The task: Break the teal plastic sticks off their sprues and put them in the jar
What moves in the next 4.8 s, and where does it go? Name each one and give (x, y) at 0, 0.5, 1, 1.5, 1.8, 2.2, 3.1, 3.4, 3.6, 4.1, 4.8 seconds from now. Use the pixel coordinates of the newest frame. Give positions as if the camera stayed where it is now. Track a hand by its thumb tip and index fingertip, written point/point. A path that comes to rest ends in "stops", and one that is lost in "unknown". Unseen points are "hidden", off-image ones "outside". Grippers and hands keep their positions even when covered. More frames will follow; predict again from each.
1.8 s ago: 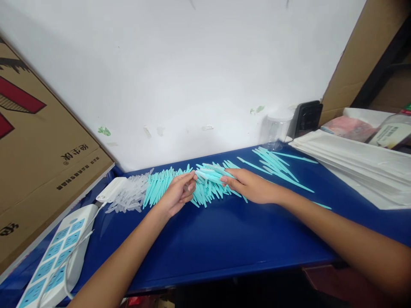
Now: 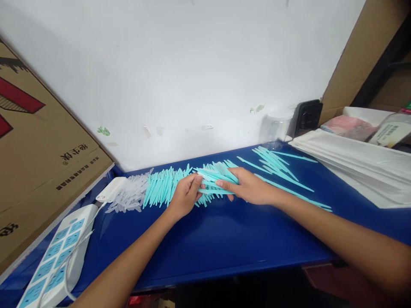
bunch of teal plastic sticks: (216, 180) (215, 176) (236, 156) (238, 153) (236, 153) (217, 174) hidden hidden hidden hidden hidden
left hand: (203, 175)/(202, 189) (200, 175)/(196, 192) (141, 168)/(135, 178) (133, 174)/(127, 183) (137, 171)/(132, 175) (203, 174)/(203, 179) (139, 170)/(136, 174) (139, 172)/(136, 176) stops
right hand: (216, 185)/(222, 188) (218, 179)/(226, 182) (235, 159)/(241, 161) (238, 156)/(243, 159) (233, 156)/(239, 160) (221, 180)/(225, 182) (242, 159)/(247, 163) (240, 166)/(246, 169) (239, 168)/(244, 168) (241, 163)/(245, 167) (243, 161)/(248, 166)

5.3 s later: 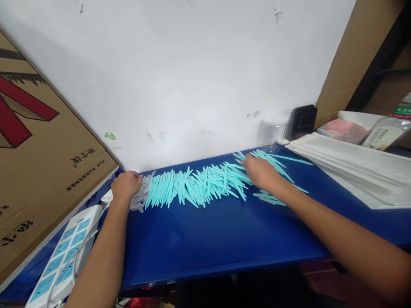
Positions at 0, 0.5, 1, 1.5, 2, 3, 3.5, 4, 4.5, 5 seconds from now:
small bunch of teal plastic sticks: (243, 157) (244, 155) (228, 165) (215, 178) (217, 179) (216, 182) (216, 186) (219, 175) hidden hidden
single teal plastic stick: hidden hidden hidden hidden hidden hidden hidden hidden (238, 159) (228, 163)
left hand: (143, 177)/(138, 179) (142, 177)/(137, 180) (170, 168)/(168, 170) (205, 185)/(200, 198) (206, 185)/(203, 194) (204, 184)/(202, 189) (210, 187)/(207, 203) (182, 169)/(176, 185) (155, 171)/(150, 179) (145, 177)/(139, 184)
right hand: (244, 163)/(247, 167) (246, 156)/(250, 160) (229, 167)/(235, 173) (215, 181)/(227, 187) (218, 179)/(228, 184) (217, 185)/(222, 198) (213, 192)/(225, 199) (222, 174)/(233, 183) (237, 163)/(242, 171) (231, 165)/(232, 173)

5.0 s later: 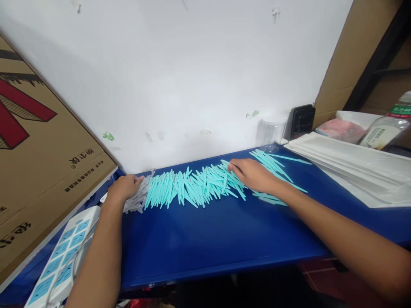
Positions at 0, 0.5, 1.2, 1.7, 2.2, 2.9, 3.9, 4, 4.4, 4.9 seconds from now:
bunch of teal plastic sticks: (272, 198) (272, 198) (272, 198) (272, 198) (272, 198) (272, 198) (261, 193) (240, 192) (206, 188) (205, 184)
single teal plastic stick: (227, 163) (223, 172) (220, 188) hidden hidden hidden hidden hidden hidden hidden
left hand: (145, 177)/(138, 185) (179, 171)/(177, 167) (209, 190)/(210, 192) (151, 169)/(149, 173) (143, 177)/(139, 180) (139, 180)/(135, 184) (183, 172)/(182, 176) (200, 183)/(202, 187) (201, 182)/(196, 196) (197, 177)/(191, 193)
right hand: (230, 165)/(231, 173) (222, 175)/(228, 184) (214, 190)/(225, 197) unknown

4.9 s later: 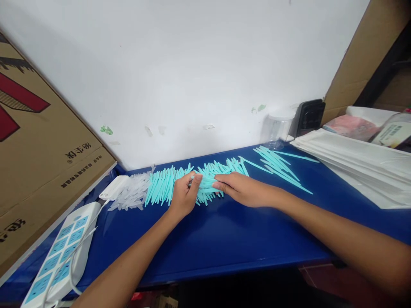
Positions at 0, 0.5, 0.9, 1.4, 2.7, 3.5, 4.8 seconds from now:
bunch of teal plastic sticks: (209, 182) (207, 183) (218, 162) (221, 162) (214, 172) (225, 159) hidden
left hand: (200, 175)/(193, 190) (196, 171)/(192, 189) (158, 157)/(161, 175) (147, 166)/(141, 180) (187, 168)/(187, 175) (161, 164)/(159, 167) (148, 172)/(142, 174)
right hand: (212, 186)/(224, 194) (210, 182)/(221, 194) (226, 163)/(236, 172) (226, 162)/(238, 170) (220, 172)/(226, 183) (231, 160)/(237, 168) (250, 165)/(256, 168)

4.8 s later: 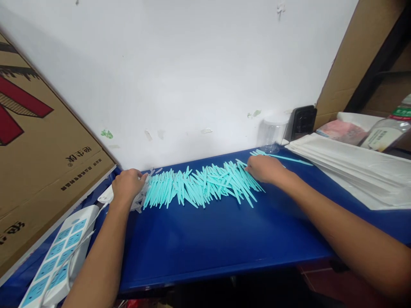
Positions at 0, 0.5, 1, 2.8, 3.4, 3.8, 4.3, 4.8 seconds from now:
bunch of teal plastic sticks: (260, 155) (260, 155) (253, 157) (270, 166) (270, 166) (262, 159) (234, 157) (210, 182)
left hand: (148, 175)/(141, 177) (151, 172)/(145, 175) (164, 170)/(161, 173) (143, 173)/(135, 179) (150, 171)/(145, 170) (156, 171)/(152, 170) (187, 173)/(188, 171) (195, 177)/(196, 190)
right hand: (247, 168)/(252, 171) (250, 166)/(255, 167) (255, 160)/(258, 160) (269, 159)/(274, 156) (260, 161)/(270, 160) (260, 163)/(264, 160) (238, 162)/(242, 164) (216, 192)/(221, 193)

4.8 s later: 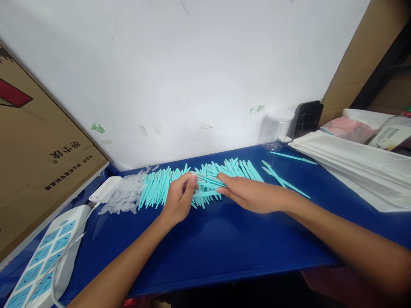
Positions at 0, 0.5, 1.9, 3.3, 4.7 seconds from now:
bunch of teal plastic sticks: (212, 182) (208, 187) (208, 185) (231, 151) (219, 163)
left hand: (195, 177)/(196, 191) (194, 176)/(186, 194) (192, 172)/(180, 191) (150, 164)/(144, 179) (181, 167)/(184, 170)
right hand: (219, 194)/(223, 193) (210, 193)/(222, 199) (212, 189)/(231, 193) (238, 152)/(252, 160) (225, 163)/(232, 170)

